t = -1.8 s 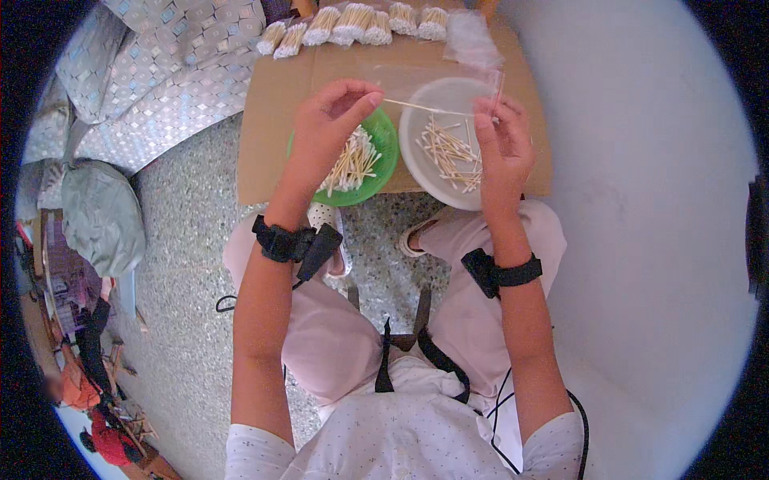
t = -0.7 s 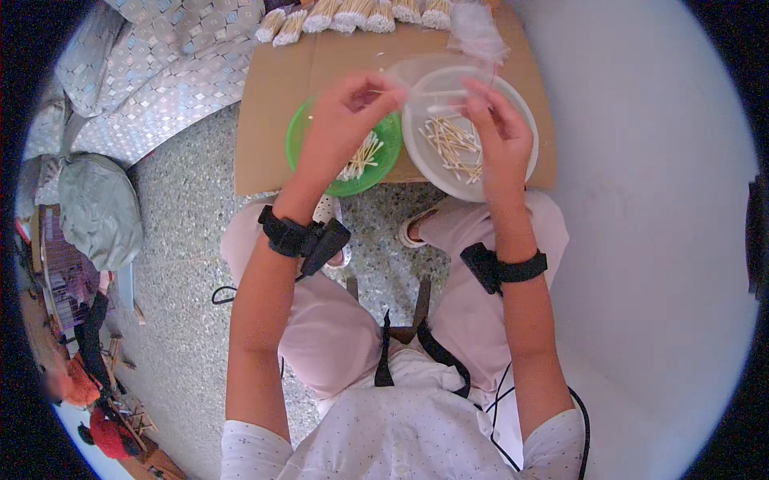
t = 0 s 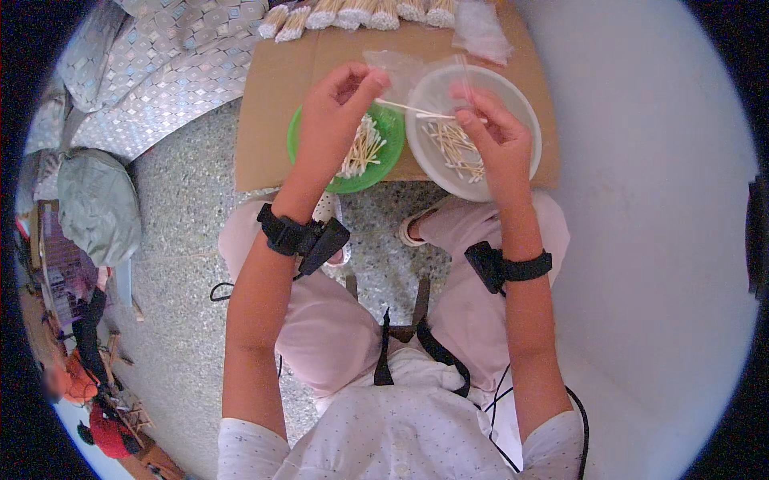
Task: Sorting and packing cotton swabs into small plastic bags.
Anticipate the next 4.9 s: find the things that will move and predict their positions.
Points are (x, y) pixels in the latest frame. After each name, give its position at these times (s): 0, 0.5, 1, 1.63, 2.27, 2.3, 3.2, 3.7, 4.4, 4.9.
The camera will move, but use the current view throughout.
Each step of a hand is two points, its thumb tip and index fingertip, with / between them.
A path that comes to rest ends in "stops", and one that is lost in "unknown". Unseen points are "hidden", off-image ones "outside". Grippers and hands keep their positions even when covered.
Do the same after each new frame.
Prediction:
clear zip bag with a few cotton swabs: (418, 86) (409, 114) (396, 116) (471, 105) (467, 97) (458, 98) (390, 74) (385, 81) (400, 97) (389, 82)
left hand: (384, 81)/(382, 81) (387, 69)/(368, 48) (393, 96)/(399, 78) (419, 129)/(443, 92) (388, 77)/(393, 59) (382, 76)/(385, 55) (341, 84)/(350, 70) (341, 78)/(342, 69) (367, 90)/(368, 74) (350, 66)/(345, 59)
right hand: (462, 114)/(458, 89) (462, 130)/(457, 108) (451, 158)/(449, 137) (566, 142)/(568, 130) (507, 167)/(512, 157) (495, 168)/(499, 157) (402, 112)/(411, 107) (414, 94)/(419, 68) (416, 98)/(419, 85) (424, 90)/(422, 82)

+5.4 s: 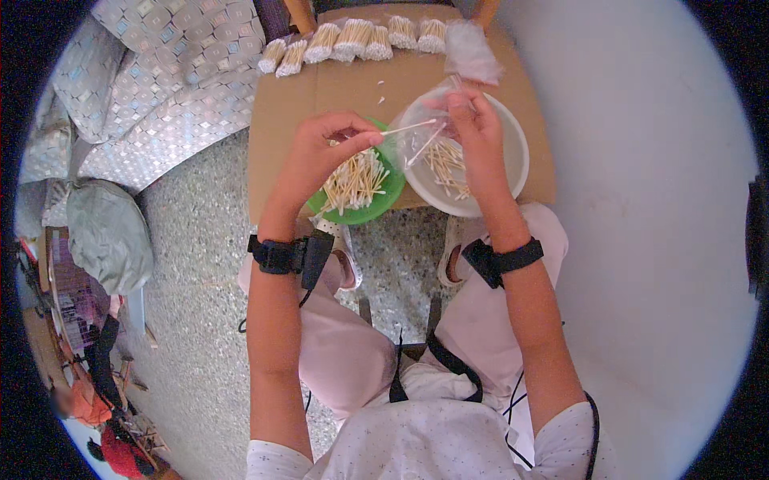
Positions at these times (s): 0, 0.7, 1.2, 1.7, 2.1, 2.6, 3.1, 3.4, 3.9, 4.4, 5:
clear zip bag with a few cotton swabs: (421, 126) (408, 119) (406, 118) (393, 112) (391, 102) (405, 128) (379, 106) (393, 137) (412, 150) stops
small bunch of loose cotton swabs: (446, 167) (446, 167) (446, 167) (446, 167) (446, 167) (446, 167) (446, 167) (432, 153) (441, 160) (450, 168) (452, 155)
left hand: (377, 145)/(372, 141) (361, 118)/(367, 101) (366, 118)/(366, 110) (346, 108)/(344, 105) (329, 91)/(331, 91) (418, 155)/(414, 90) (398, 115)/(362, 64) (408, 160)/(398, 101) (381, 116)/(382, 80) (383, 112)/(388, 98) (375, 121)/(381, 110)
right hand: (453, 97)/(443, 98) (452, 97)/(442, 98) (445, 99)/(434, 100) (437, 102)/(430, 97) (439, 105)/(437, 90) (412, 119)/(416, 102) (420, 136)/(429, 107) (431, 174)/(428, 127) (444, 147)/(437, 117) (453, 183)/(445, 141) (460, 170)/(450, 144)

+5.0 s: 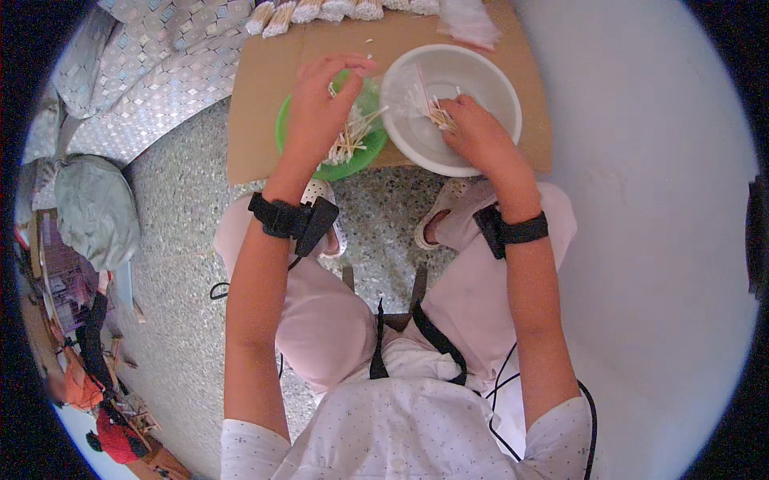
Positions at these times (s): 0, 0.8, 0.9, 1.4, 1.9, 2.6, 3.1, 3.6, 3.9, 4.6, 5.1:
small bunch of loose cotton swabs: (440, 116) (446, 109) (446, 109) (440, 121) (434, 127) (451, 95) (450, 122) stops
wooden cotton swab: hidden hidden hidden hidden hidden hidden (452, 85) (429, 97) (434, 87) (442, 72) (456, 80)
left hand: (360, 79)/(367, 69) (368, 81)/(375, 74) (365, 77)/(372, 71) (313, 59)/(317, 51) (322, 67)/(326, 60) (321, 59)/(329, 57) (329, 64)/(335, 59) (409, 89)/(401, 60) (416, 95)/(411, 81) (407, 89)/(401, 72) (419, 130)/(419, 58)
right hand: (449, 136)/(440, 109) (441, 115)/(448, 88) (443, 113)/(448, 88) (441, 112)/(447, 88) (433, 145)/(431, 95) (451, 109)/(454, 82) (448, 94)/(454, 92) (427, 103)/(434, 85) (442, 96)/(448, 88) (457, 83)/(449, 77) (466, 75)/(471, 58)

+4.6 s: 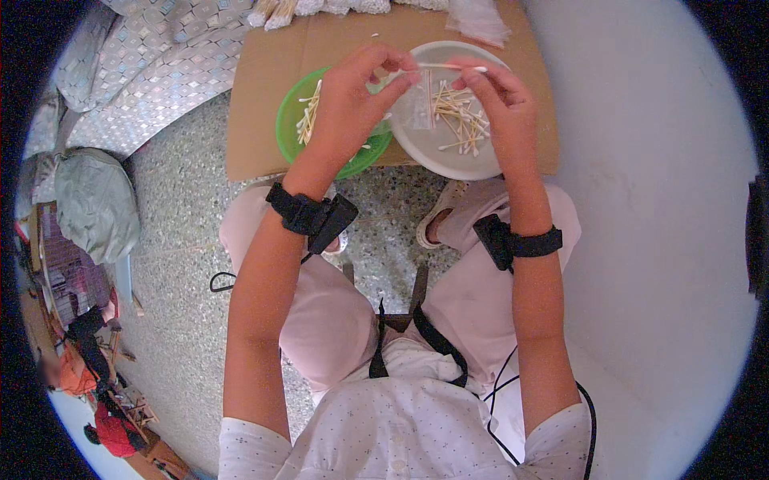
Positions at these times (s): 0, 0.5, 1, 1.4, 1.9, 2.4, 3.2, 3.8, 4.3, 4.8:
clear zip bag with a few cotton swabs: (406, 108) (409, 94) (409, 87) (407, 89) (403, 126) stops
wooden cotton swab: (449, 66) (463, 75) hidden hidden hidden hidden hidden hidden hidden hidden
wooden cotton swab: hidden hidden hidden hidden hidden (480, 79) (450, 70) (421, 71) (437, 62) hidden
left hand: (413, 83)/(407, 66) (424, 126)/(426, 51) (427, 112)/(432, 47) (427, 112)/(428, 50) (363, 44)/(374, 32) (361, 41)/(373, 35) (424, 93)/(422, 78) (413, 80)/(412, 65) (412, 78)/(410, 64) (421, 103)/(426, 81)
right hand: (464, 78)/(456, 72) (474, 71)/(479, 54) (450, 77)/(430, 71) (468, 74)/(462, 66) (449, 115)/(450, 106) (473, 76)/(474, 66) (449, 66)/(453, 54) (427, 85)/(424, 84) (456, 69)/(458, 59) (467, 71)/(467, 63)

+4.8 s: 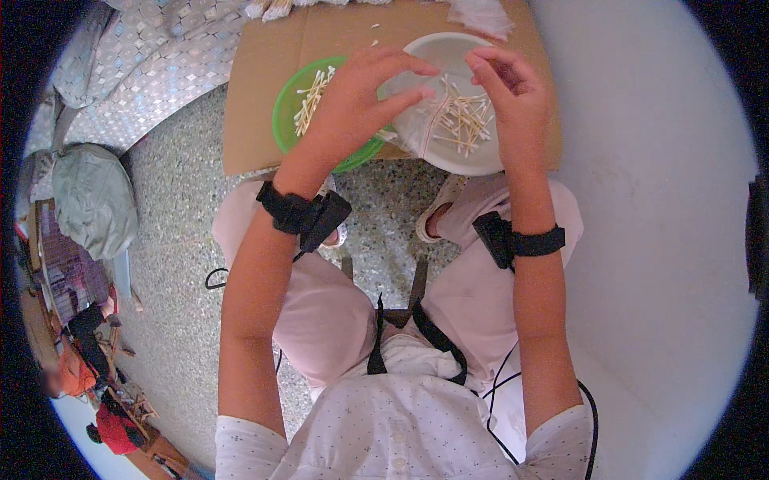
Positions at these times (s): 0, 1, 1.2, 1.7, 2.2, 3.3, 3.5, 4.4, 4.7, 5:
clear zip bag with a few cotton swabs: (408, 126) (408, 126) (408, 126) (408, 126) (416, 128) (397, 80) (403, 85) (428, 37) (423, 38) (407, 47)
wooden cotton swab: hidden hidden hidden (453, 79) (476, 56) hidden hidden hidden hidden hidden
left hand: (424, 96)/(429, 74) (359, 60)/(355, 54) (382, 70)/(369, 65) (411, 71)/(419, 59) (428, 150)/(445, 88) (411, 89)/(411, 50) (404, 73)/(407, 49) (386, 55)/(384, 49) (384, 56)/(380, 45) (390, 66)/(391, 59)
right hand: (471, 65)/(471, 57) (442, 122)/(440, 99) (444, 124)/(442, 99) (455, 70)/(454, 54) (495, 58)/(490, 48) (436, 92)/(422, 79) (425, 96)/(425, 81) (474, 59)/(470, 42) (459, 70)/(459, 40) (442, 77)/(449, 34)

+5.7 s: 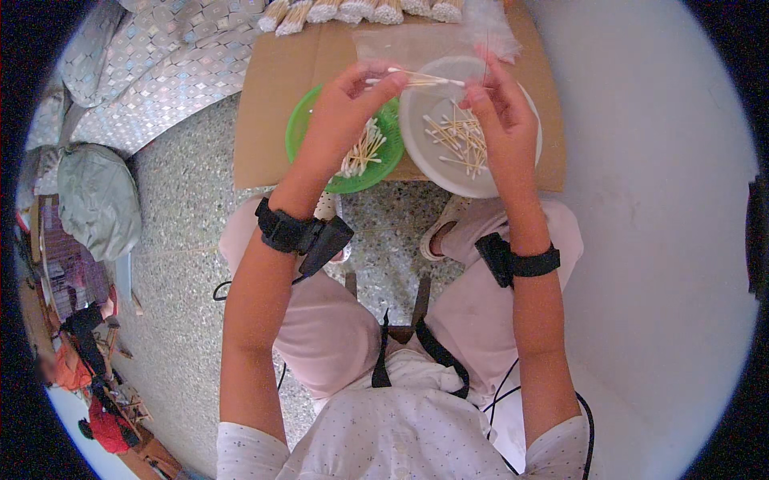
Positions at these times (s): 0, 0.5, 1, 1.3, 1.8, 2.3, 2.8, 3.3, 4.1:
clear zip bag with a few cotton swabs: (421, 62) (423, 75) (451, 72) (446, 85) (411, 104) (380, 98) (381, 100) (413, 126) (413, 126)
small bunch of loose cotton swabs: (459, 140) (459, 140) (459, 140) (459, 140) (459, 140) (459, 140) (445, 136) (445, 128) (457, 146)
left hand: (403, 85)/(402, 78) (406, 92)/(406, 86) (413, 108)/(416, 95) (409, 104)/(402, 70) (434, 144)/(416, 60) (403, 116)/(379, 45) (391, 132)/(382, 60) (359, 71)/(381, 41) (441, 77)/(424, 43)
right hand: (465, 92)/(479, 56) (473, 95)/(478, 73) (504, 91)/(509, 76) (492, 98)/(495, 81) (432, 118)/(428, 100) (462, 116)/(474, 89) (448, 161)/(447, 115) (446, 140)/(445, 132) (459, 109)/(460, 103)

